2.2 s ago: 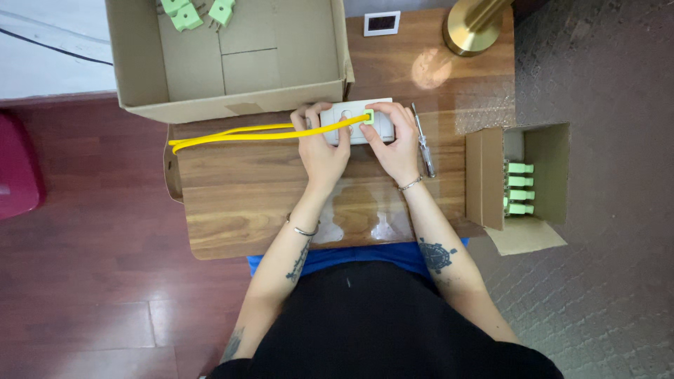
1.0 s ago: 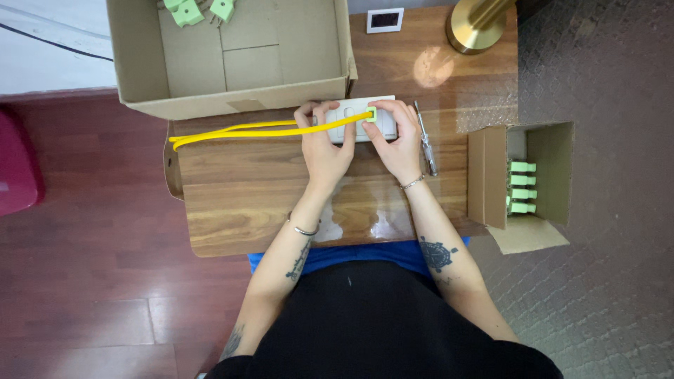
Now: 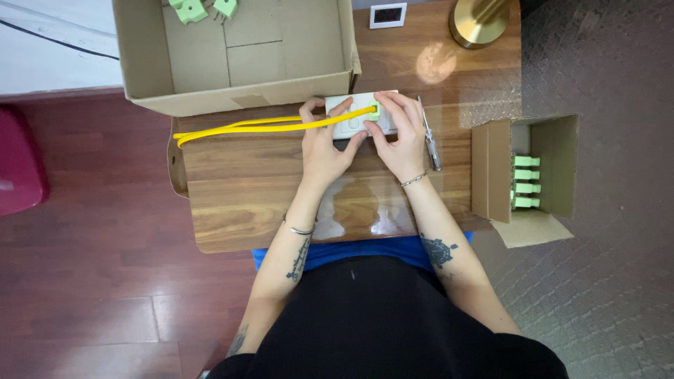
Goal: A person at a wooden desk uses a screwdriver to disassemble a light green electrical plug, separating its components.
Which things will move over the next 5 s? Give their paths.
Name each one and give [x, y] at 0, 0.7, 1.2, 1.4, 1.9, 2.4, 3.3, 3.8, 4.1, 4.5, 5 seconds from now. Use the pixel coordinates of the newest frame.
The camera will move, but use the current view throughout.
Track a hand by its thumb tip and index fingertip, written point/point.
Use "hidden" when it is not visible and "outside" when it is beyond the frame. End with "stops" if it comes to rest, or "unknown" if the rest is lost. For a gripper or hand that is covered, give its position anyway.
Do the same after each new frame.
light green plug body: [375, 111] [374, 110] [375, 109] [379, 107] [379, 122] [374, 166] [372, 172] stops
clear-handled screwdriver: [429, 134] [429, 134] [429, 134] [429, 134] [429, 134] [429, 134] [429, 134] [429, 133] [430, 134] [446, 152] [399, 164]
yellow cable: [257, 128] [257, 128] [257, 128] [258, 125] [259, 137] [255, 156] stops
left hand: [366, 134]/[352, 99] [368, 132]/[352, 98] [366, 132]/[352, 99] [367, 133]/[352, 99] [362, 142]/[351, 132] [374, 194]/[373, 192] [371, 181]/[369, 168] stops
right hand: [364, 119]/[375, 96] [365, 119]/[369, 99] [365, 119]/[369, 99] [369, 119]/[374, 97] [371, 131]/[376, 109] [369, 176]/[377, 158] [417, 162]/[421, 149] [424, 149]/[443, 147] [431, 147]/[444, 149] [436, 147]/[449, 150] [385, 165]/[401, 160]

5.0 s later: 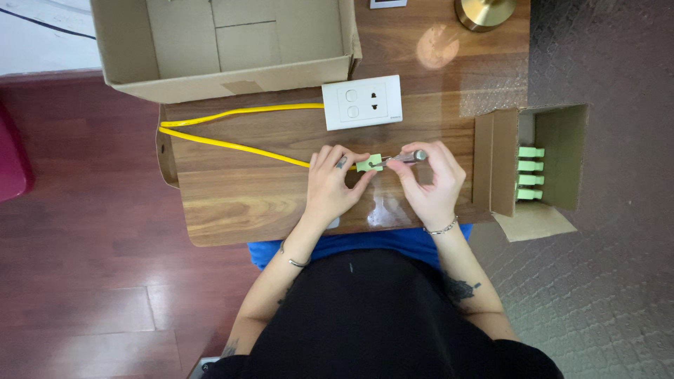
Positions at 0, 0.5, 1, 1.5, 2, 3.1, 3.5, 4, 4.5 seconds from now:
clear-handled screwdriver: [402, 158] [392, 155] [388, 158] [386, 161] [382, 171] [386, 170] [383, 170] [388, 163] [382, 168]
right hand: [386, 157]/[404, 152] [377, 155]/[393, 151] [372, 159]/[385, 151] [370, 162]/[375, 158] [381, 167]/[361, 159] [372, 185]/[374, 152] [374, 176]/[379, 163] [384, 181]/[375, 148] [382, 176]/[374, 163]

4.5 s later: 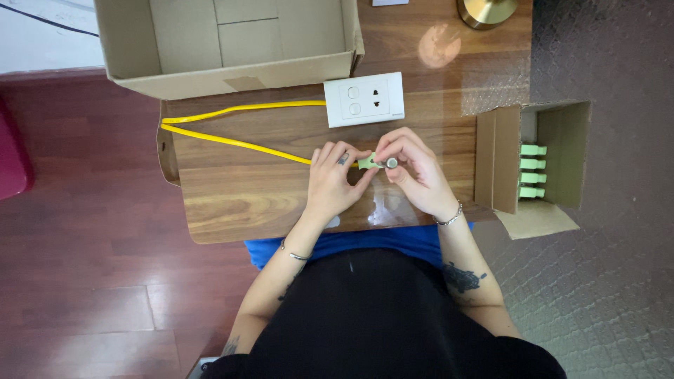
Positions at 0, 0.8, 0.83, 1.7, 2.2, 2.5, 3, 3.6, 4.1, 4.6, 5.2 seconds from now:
clear-handled screwdriver: [385, 163] [385, 163] [385, 162] [387, 158] [389, 164] [385, 164] [388, 162] [386, 165] [382, 157] [387, 159] [453, 130]
right hand: [386, 172]/[377, 160] [375, 171]/[374, 158] [377, 169]/[374, 158] [377, 167]/[374, 159] [369, 175]/[380, 156] [372, 171]/[373, 159] [371, 181]/[374, 152] [375, 172]/[371, 162] [381, 167]/[373, 149] [385, 163]/[377, 152] [444, 124]/[457, 125]

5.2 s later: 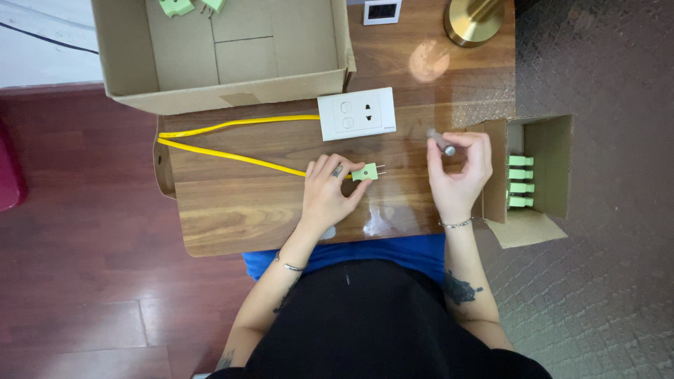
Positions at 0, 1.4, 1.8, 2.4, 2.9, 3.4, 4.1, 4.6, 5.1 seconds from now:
clear-handled screwdriver: [441, 143] [424, 118] stops
left hand: [366, 182]/[361, 168] [363, 184]/[362, 167] [363, 183]/[362, 165] [362, 193]/[362, 175] [361, 187]/[365, 169] [345, 185]/[347, 175] stops
right hand: [433, 137]/[445, 139] [392, 157]/[388, 152] [393, 156]/[390, 150] [385, 165]/[383, 162] [369, 183]/[372, 170] stops

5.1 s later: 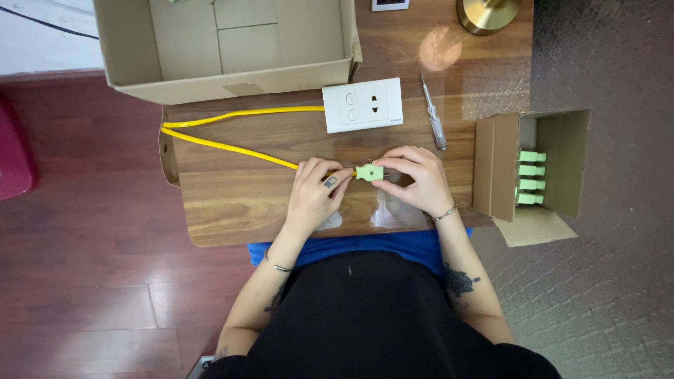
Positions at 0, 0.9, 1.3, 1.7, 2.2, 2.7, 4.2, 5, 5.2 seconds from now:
light green plug cover: [371, 172] [380, 152] [376, 156] [380, 152] [390, 147] stops
right hand: [372, 180]/[375, 164] [390, 154]/[383, 146] [389, 156]/[379, 151] [389, 155]/[382, 150] [399, 156]/[392, 150] [391, 166]/[389, 164] [394, 161]/[393, 161] [387, 175]/[387, 171] [386, 176]/[386, 174]

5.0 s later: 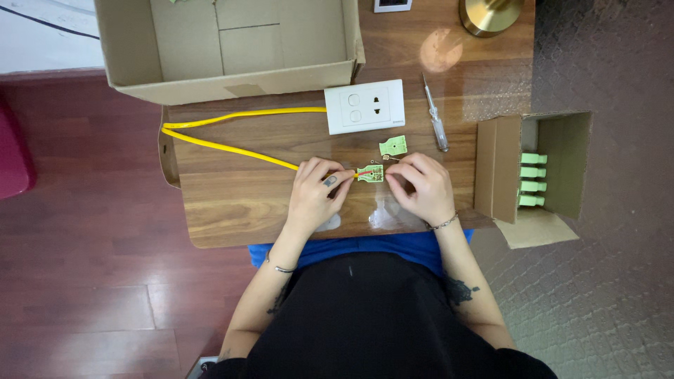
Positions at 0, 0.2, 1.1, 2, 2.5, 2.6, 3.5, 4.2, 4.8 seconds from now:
left hand: [348, 176]/[352, 175] [348, 176]/[352, 175] [348, 176]/[353, 175] [346, 179]/[353, 177] [336, 181]/[348, 178] [336, 182]/[350, 180] [363, 146]/[369, 148] [342, 148]/[352, 145] [359, 172]/[361, 162]

